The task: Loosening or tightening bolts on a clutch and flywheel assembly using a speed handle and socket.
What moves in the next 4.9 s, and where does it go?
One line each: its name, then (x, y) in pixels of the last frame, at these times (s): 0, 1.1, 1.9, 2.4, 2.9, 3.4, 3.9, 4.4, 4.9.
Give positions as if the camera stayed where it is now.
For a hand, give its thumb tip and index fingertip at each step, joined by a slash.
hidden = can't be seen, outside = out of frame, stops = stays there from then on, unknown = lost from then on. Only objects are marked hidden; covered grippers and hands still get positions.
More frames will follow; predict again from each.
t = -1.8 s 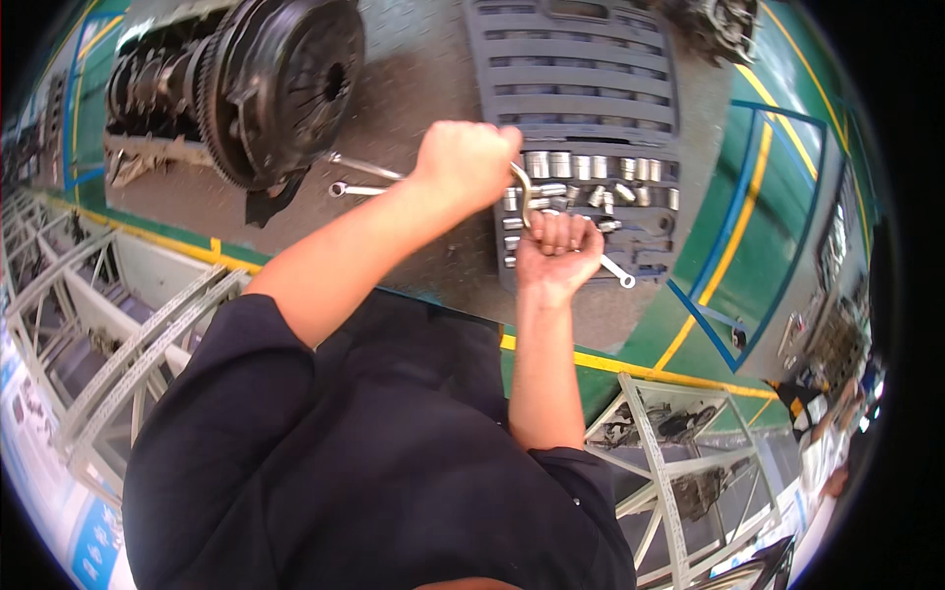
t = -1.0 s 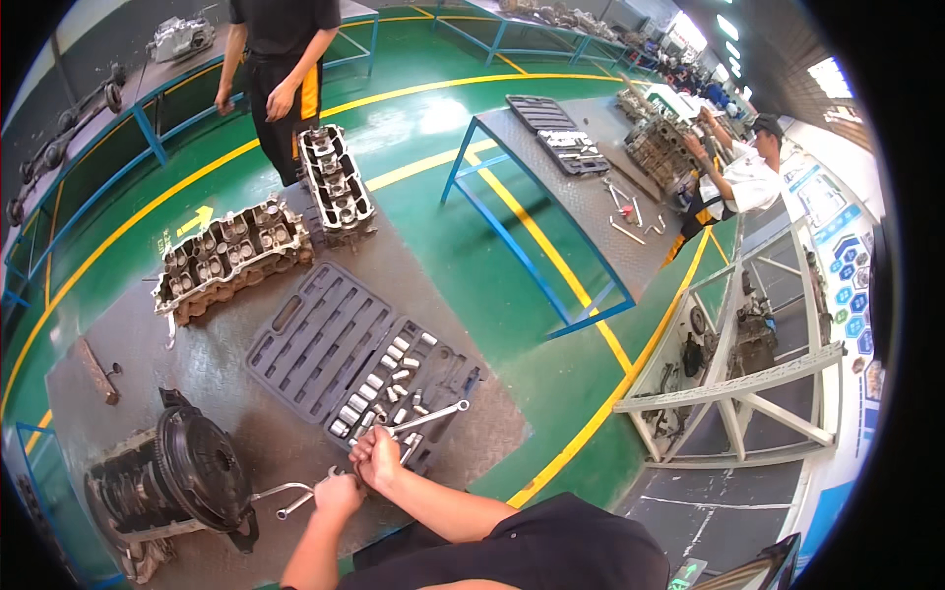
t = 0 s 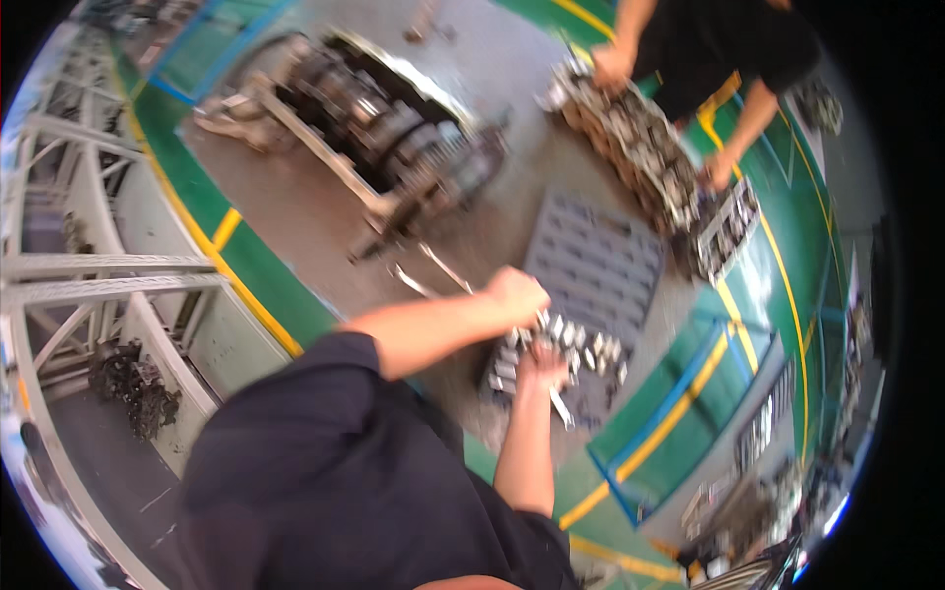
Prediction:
steel speed handle with socket: (505, 298) (474, 326) (504, 300) (504, 297) (501, 296) (505, 297) (507, 294) (507, 297) (528, 298)
left hand: (523, 314)/(520, 310) (495, 329)/(491, 325) (520, 309)/(513, 304) (516, 309)/(510, 304) (519, 307)/(512, 303) (519, 309)/(514, 307) (526, 306)/(523, 299) (528, 308)/(523, 307) (535, 318)/(536, 314)
right hand: (565, 346)/(560, 359) (560, 345)/(550, 363) (554, 358)/(542, 372) (548, 350)/(536, 367) (552, 346)/(541, 360) (553, 344)/(543, 360) (560, 348)/(548, 367) stops

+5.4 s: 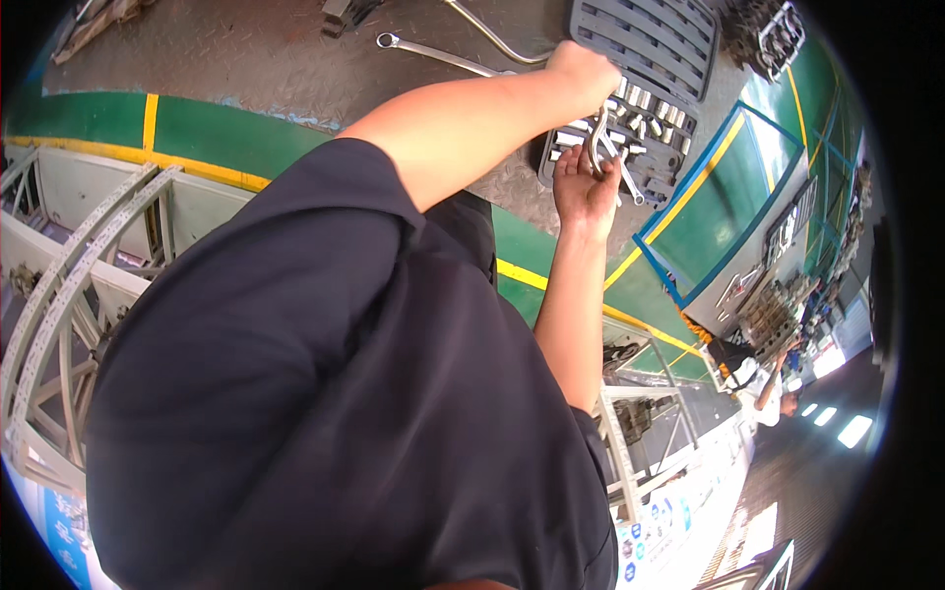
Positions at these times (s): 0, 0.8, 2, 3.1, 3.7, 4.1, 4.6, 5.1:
steel speed handle with socket: (576, 71) (579, 65) (598, 73) (553, 80) (591, 93) (529, 160) (536, 219) (522, 243)
left hand: (591, 90)/(591, 86) (602, 81)/(600, 76) (598, 77)/(583, 65) (576, 99)/(550, 77) (590, 90)/(578, 82) (527, 159)/(521, 151) (445, 132)/(454, 112) (458, 134)/(448, 165)
right hand: (614, 155)/(603, 162) (620, 154)/(606, 143) (636, 140)/(635, 145) (643, 94)/(646, 89) (627, 157)/(626, 154) (617, 171)/(617, 165) (678, 267)/(686, 252) (647, 294)/(647, 288)

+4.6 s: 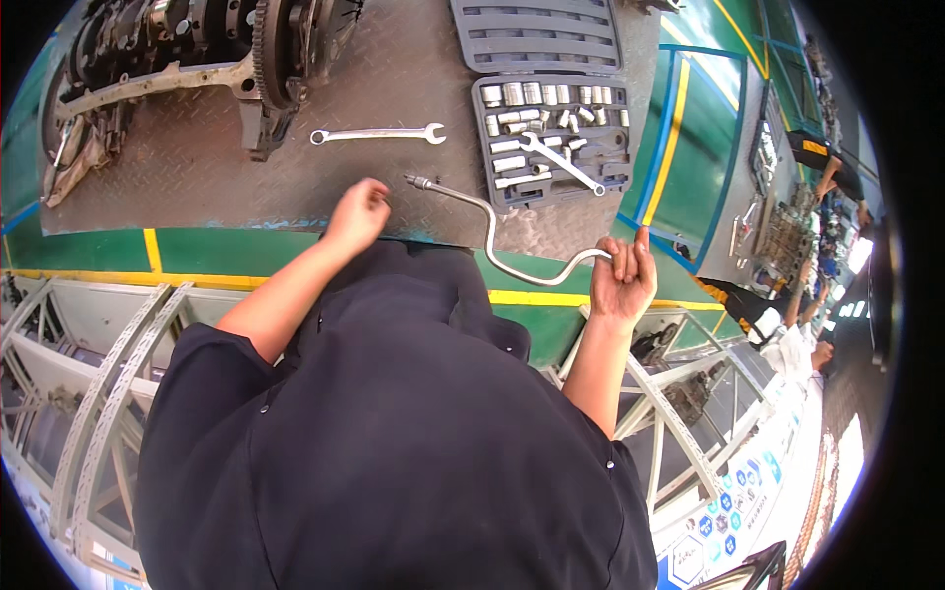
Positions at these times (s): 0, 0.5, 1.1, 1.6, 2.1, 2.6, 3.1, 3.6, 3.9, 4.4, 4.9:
steel speed handle with socket: (492, 251) (495, 275) (597, 299) (609, 326) (616, 309) (590, 268) (552, 213) (495, 150) (492, 93) (476, 49) (475, 44)
small dark bolt: hidden hidden (389, 173) (410, 154) (404, 167) (395, 206) (410, 199) (426, 192) (436, 188) stops
left hand: (394, 200)/(397, 180) (411, 196)/(412, 226) (412, 157)/(405, 169) (429, 164)/(416, 158) (417, 181)/(406, 172) (419, 225)/(416, 200) (551, 218)/(521, 204) (487, 142)/(473, 139) (488, 103)/(477, 93) (467, 81)/(465, 53) (448, 54)/(450, 48)
right hand: (641, 241)/(644, 224) (627, 279)/(625, 273) (674, 302)/(673, 289) (684, 338)/(683, 325) (692, 327)/(690, 315) (699, 293)/(698, 280) (700, 246)/(693, 230) (556, 198)/(588, 197) (559, 153)/(589, 154) (534, 89)/(567, 97) (531, 94)/(567, 97)

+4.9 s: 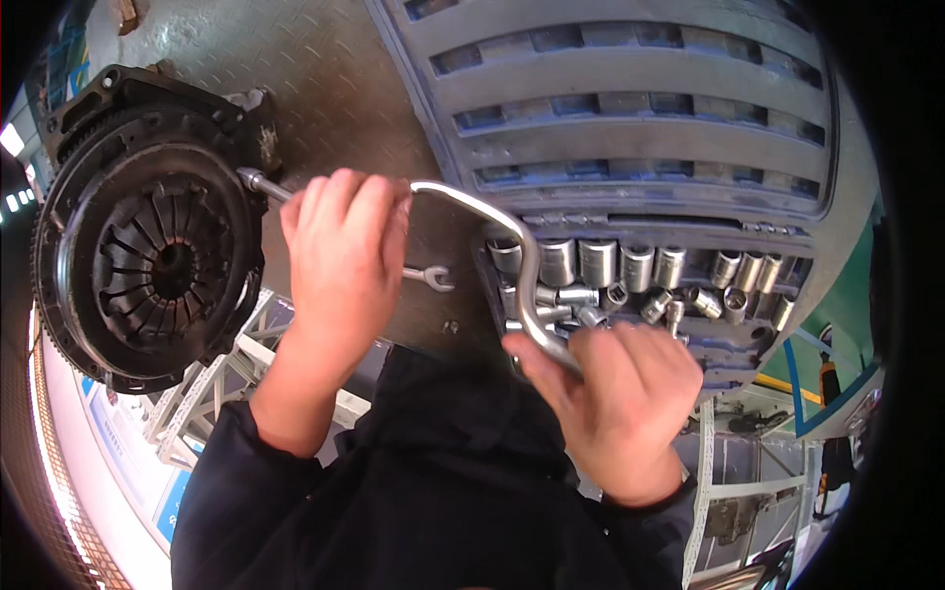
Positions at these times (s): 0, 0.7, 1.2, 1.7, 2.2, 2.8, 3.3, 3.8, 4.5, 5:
steel speed handle with socket: (436, 189) (458, 256) (466, 207) (477, 274) (468, 287) (438, 235) (441, 219) (440, 211) (441, 185) (466, 182)
open gray socket set case: (642, 218) (642, 218) (633, 151) (638, 135) (649, 27) (655, 20) stops
left hand: (402, 200)/(402, 188) (563, 266)/(531, 236) (558, 222)/(538, 225) (578, 289)/(538, 297) (571, 304)/(529, 313) (551, 299)/(535, 280) (456, 215)/(425, 183) (448, 208)/(398, 188) (444, 176)/(423, 158) (442, 161)/(420, 146)
right hand: (530, 340)/(601, 375) (538, 326)/(575, 299) (515, 371)/(543, 335) (523, 341)/(538, 312) (532, 292)/(552, 248) (562, 327)/(604, 316) (542, 306)/(603, 326) (525, 292)/(566, 301) (513, 250)/(521, 249) (511, 255)/(525, 260)

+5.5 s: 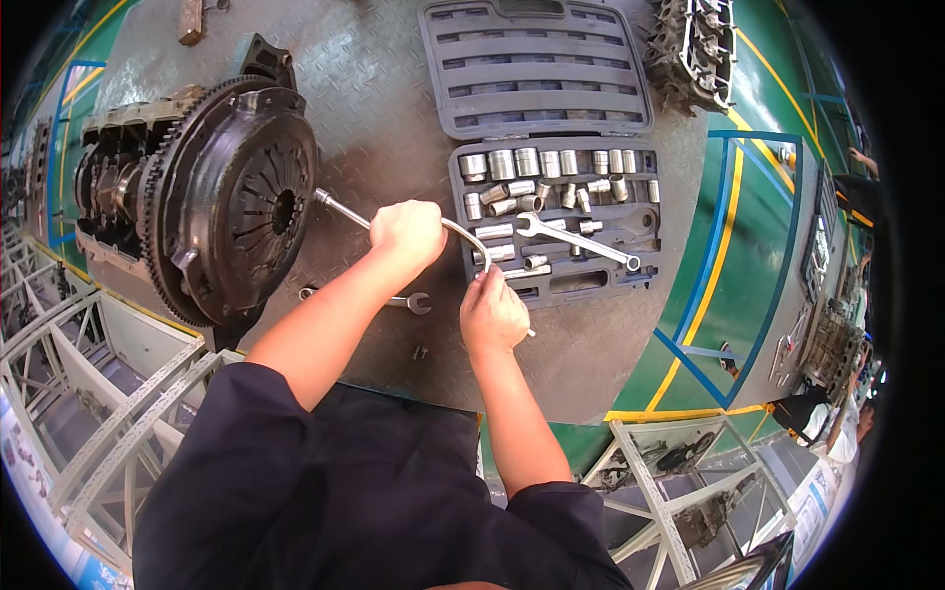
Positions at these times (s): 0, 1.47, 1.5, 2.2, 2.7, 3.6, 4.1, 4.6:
steel speed handle with socket: (440, 223) (449, 227) (450, 227) (464, 189) (474, 164) (459, 258) (461, 262) (471, 233)
left hand: (436, 230)/(425, 229) (450, 191)/(427, 211) (449, 192)/(426, 212) (451, 175)/(434, 189) (441, 168)/(430, 173) (481, 260)/(468, 256) (502, 268)/(490, 240) (512, 239)/(512, 205)
right hand: (483, 271)/(494, 264) (515, 285)/(528, 267) (514, 285)/(528, 267) (513, 257)/(530, 247) (515, 229)/(537, 239) (520, 228)/(538, 229) (537, 218)/(546, 217) (506, 254)/(536, 252)

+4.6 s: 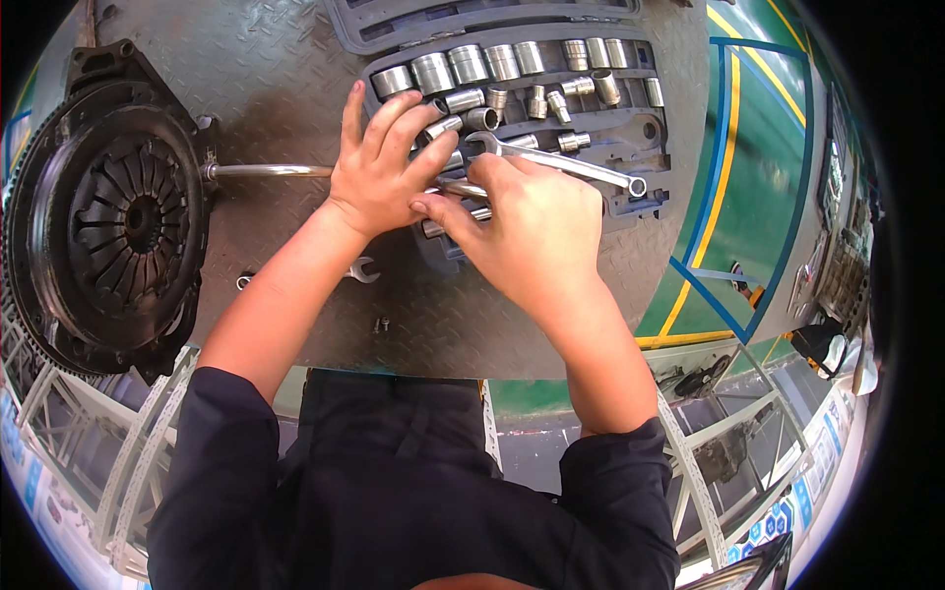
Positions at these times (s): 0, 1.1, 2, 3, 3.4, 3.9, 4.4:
steel speed handle with socket: (391, 178) (394, 183) (403, 114) (396, 110) (362, 235) (381, 197) (389, 126)
left hand: (458, 173)/(450, 127) (424, 158)/(405, 163) (426, 102)/(414, 102) (439, 115)/(403, 113) (422, 217)/(374, 220) (437, 206)/(413, 165) (442, 129)/(439, 106)
right hand: (444, 199)/(488, 191) (455, 268)/(492, 261) (475, 205)/(506, 206) (466, 206)/(497, 201) (479, 178)/(500, 167) (494, 158)/(505, 156) (475, 199)/(498, 203)

